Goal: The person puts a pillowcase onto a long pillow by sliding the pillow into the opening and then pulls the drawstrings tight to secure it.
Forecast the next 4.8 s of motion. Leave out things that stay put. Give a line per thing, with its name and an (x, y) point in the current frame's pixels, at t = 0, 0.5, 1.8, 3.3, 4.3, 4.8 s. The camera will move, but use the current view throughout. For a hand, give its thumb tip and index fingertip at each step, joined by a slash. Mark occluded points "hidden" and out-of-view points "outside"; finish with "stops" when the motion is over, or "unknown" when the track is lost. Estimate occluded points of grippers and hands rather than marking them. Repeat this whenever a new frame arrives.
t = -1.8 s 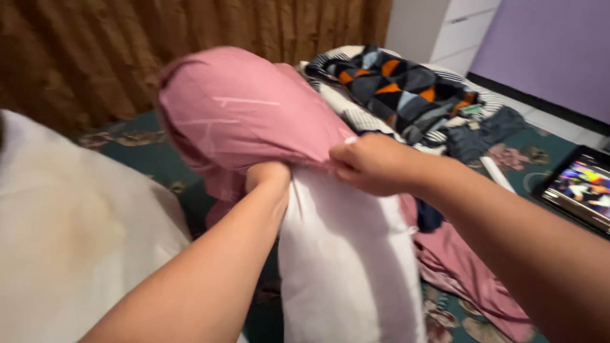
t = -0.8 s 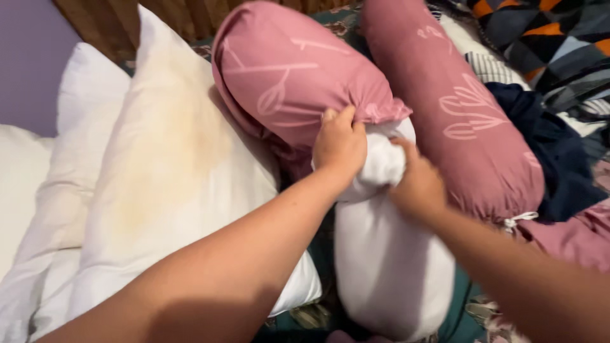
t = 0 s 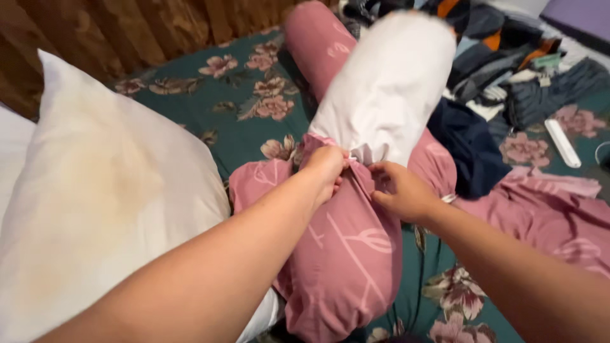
long white bolster pillow: (374, 119) (396, 86) (511, 98) (378, 114) (374, 111) (374, 111)
pink leaf-print drawstring pillowcase: (338, 243) (335, 224) (384, 148) (295, 181) (280, 179) (267, 190)
left hand: (347, 155)/(353, 156) (343, 161)/(310, 145) (318, 86)/(351, 89) (272, 182)/(257, 155) (264, 167)/(239, 149) (214, 176)/(189, 140)
right hand: (378, 190)/(375, 169) (385, 118)/(373, 121) (467, 139)/(442, 153) (277, 139)/(266, 159) (247, 183)/(238, 191) (243, 157)/(249, 147)

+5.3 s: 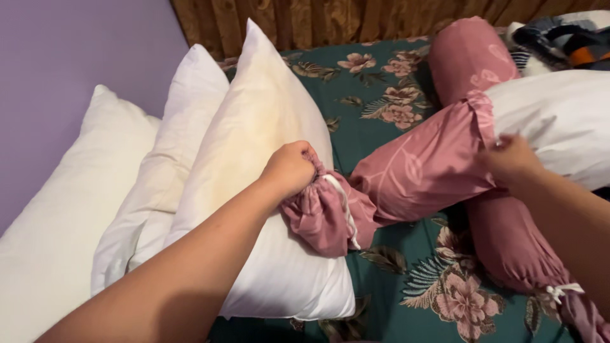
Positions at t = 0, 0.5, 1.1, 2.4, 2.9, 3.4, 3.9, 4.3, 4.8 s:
long white bolster pillow: (539, 129) (588, 117) (538, 122) (609, 292) (507, 269) (541, 268) (548, 268) (582, 285) (596, 292)
pink leaf-print drawstring pillowcase: (396, 181) (424, 173) (392, 182) (490, 127) (408, 133) (462, 148) (491, 127) (483, 121) (491, 159)
left hand: (310, 163)/(317, 164) (411, 198)/(386, 127) (392, 179)/(397, 178) (595, 119)/(593, 122) (609, 124)/(594, 133) (425, 141)/(405, 146) (446, 90)/(442, 94) (548, 153)/(547, 154) (458, 128)/(451, 128)
right hand: (476, 151)/(496, 141) (485, 135)/(468, 142) (529, 155)/(521, 135) (583, 211)/(583, 169) (435, 162)/(424, 151) (450, 172)/(439, 159) (495, 137)/(488, 120) (519, 109)/(509, 98) (593, 155)/(554, 143)

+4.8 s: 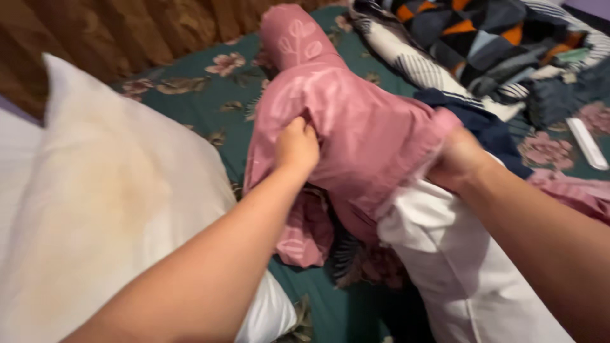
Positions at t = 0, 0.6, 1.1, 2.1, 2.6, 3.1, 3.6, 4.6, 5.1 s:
long white bolster pillow: (453, 243) (489, 258) (468, 251) (495, 146) (497, 149) (421, 141) (419, 107) (425, 183) (419, 202)
pink leaf-print drawstring pillowcase: (348, 143) (372, 159) (355, 162) (355, 209) (356, 203) (293, 192) (272, 176) (250, 179) (212, 146)
left hand: (313, 122)/(308, 123) (350, 148)/(335, 143) (348, 98)/(331, 100) (351, 160)/(317, 118) (350, 175)/(335, 159) (281, 141)/(262, 113) (360, 132)/(339, 134) (364, 108)/(362, 119) (397, 117)/(393, 120)
right hand: (413, 117)/(386, 113) (461, 154)/(477, 156) (447, 208)/(478, 174) (449, 131)/(449, 136) (466, 165)/(474, 173) (438, 175)/(434, 190) (422, 117)/(404, 127) (391, 169)/(369, 139) (362, 167)/(348, 143)

